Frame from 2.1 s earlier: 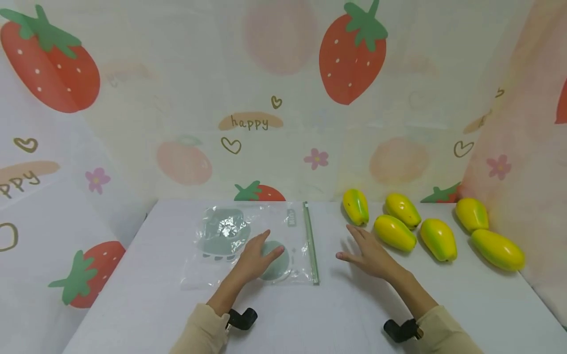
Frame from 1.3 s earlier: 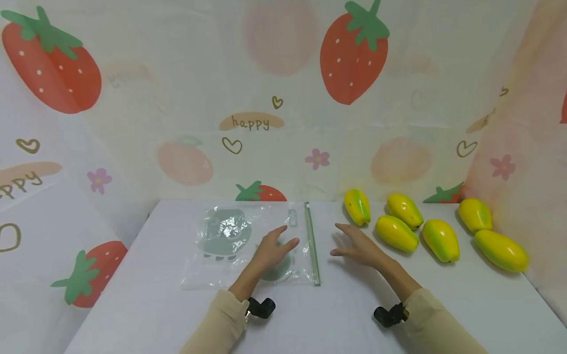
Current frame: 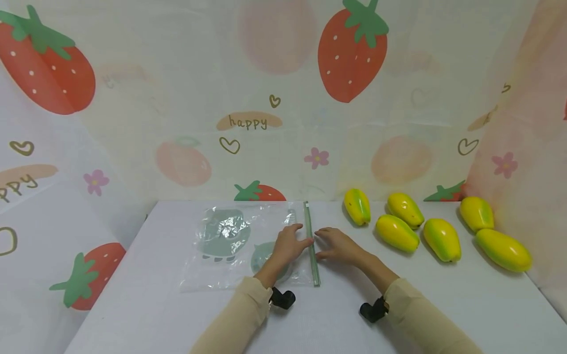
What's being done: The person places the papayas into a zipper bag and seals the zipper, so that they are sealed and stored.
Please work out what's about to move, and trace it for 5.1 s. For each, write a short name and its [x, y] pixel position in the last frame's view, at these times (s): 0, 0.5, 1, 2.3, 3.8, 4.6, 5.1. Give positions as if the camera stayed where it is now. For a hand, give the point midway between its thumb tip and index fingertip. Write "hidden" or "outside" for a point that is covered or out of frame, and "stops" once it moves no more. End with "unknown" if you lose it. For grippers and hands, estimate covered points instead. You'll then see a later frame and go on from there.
left hand: [303, 228] [305, 231] [302, 232] [303, 248] stops
right hand: [310, 240] [308, 242] [305, 246] [308, 244] [348, 194] stops

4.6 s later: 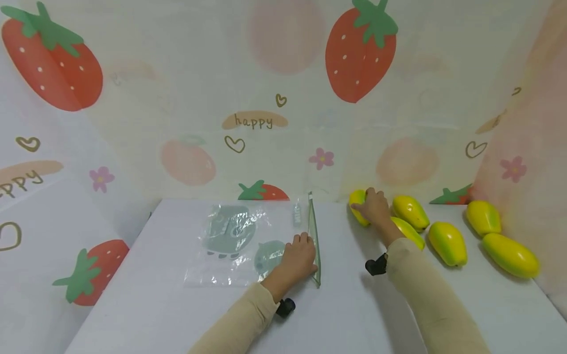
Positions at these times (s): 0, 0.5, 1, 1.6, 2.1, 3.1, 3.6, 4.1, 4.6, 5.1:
yellow-green papaya: [361, 207] [362, 207] [357, 208] [342, 216] [327, 222] [317, 228] [318, 228] [317, 229] [309, 226] [303, 225]
left hand: [307, 249] [307, 249] [307, 249] [306, 249] [305, 251] [304, 246] [302, 245] [301, 240] [307, 238] [306, 238]
right hand: [352, 198] [354, 199] [349, 198] [337, 207] [322, 212] [314, 217] [314, 217] [313, 219] [308, 219] [305, 222]

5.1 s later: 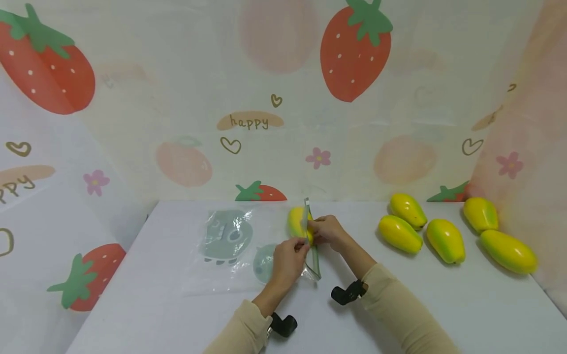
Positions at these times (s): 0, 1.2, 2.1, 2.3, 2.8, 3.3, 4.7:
yellow-green papaya: [301, 225] [286, 222] stops
right hand: [303, 222] [298, 217] [320, 209] [331, 209] [354, 211] [371, 213] [384, 225]

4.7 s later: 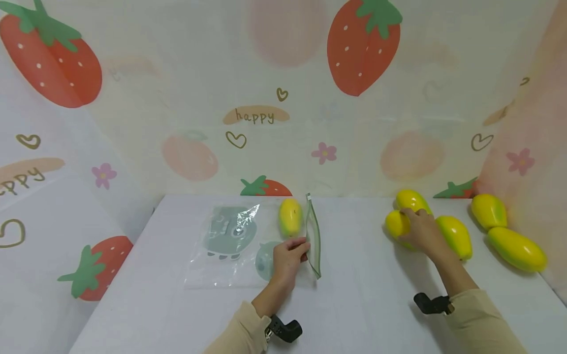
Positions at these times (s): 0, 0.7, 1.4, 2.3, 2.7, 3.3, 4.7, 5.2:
yellow-green papaya: [403, 229] [395, 231] [376, 229] [352, 225] [341, 225] [326, 228] [305, 223] [293, 220]
right hand: [389, 222] [383, 221] [365, 218] [345, 214] [335, 213] [320, 218] [308, 218] [303, 219]

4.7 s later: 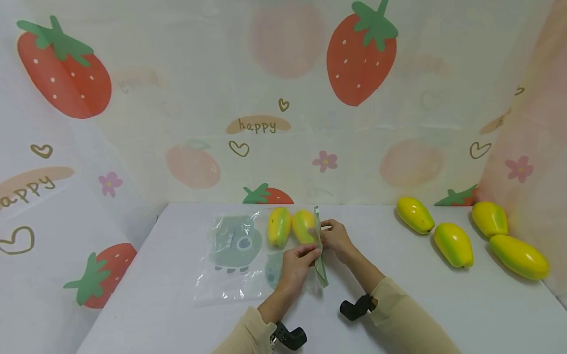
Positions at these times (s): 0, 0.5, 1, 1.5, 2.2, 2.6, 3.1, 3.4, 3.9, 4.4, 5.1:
yellow-green papaya: [307, 229] [295, 226] stops
right hand: [310, 224] [305, 225] [315, 223] [330, 214] [354, 202] [365, 199] [380, 196] [388, 197] [395, 202] stops

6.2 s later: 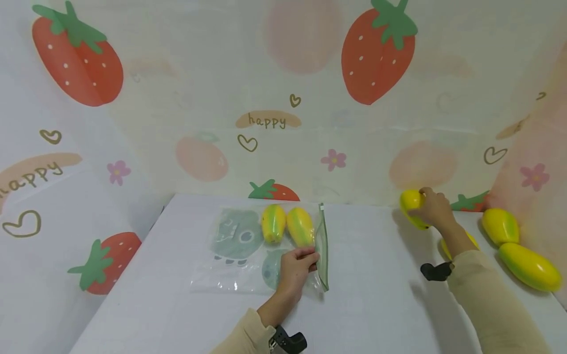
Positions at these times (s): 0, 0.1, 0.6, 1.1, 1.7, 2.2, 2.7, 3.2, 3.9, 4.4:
yellow-green papaya: [415, 208] [412, 209] [394, 217] [380, 222] [365, 228] [352, 232] [338, 236] [328, 240] [317, 232] [310, 228]
right hand: [403, 200] [400, 200] [384, 207] [373, 211] [359, 217] [345, 221] [333, 225] [322, 228] [318, 229] [315, 225]

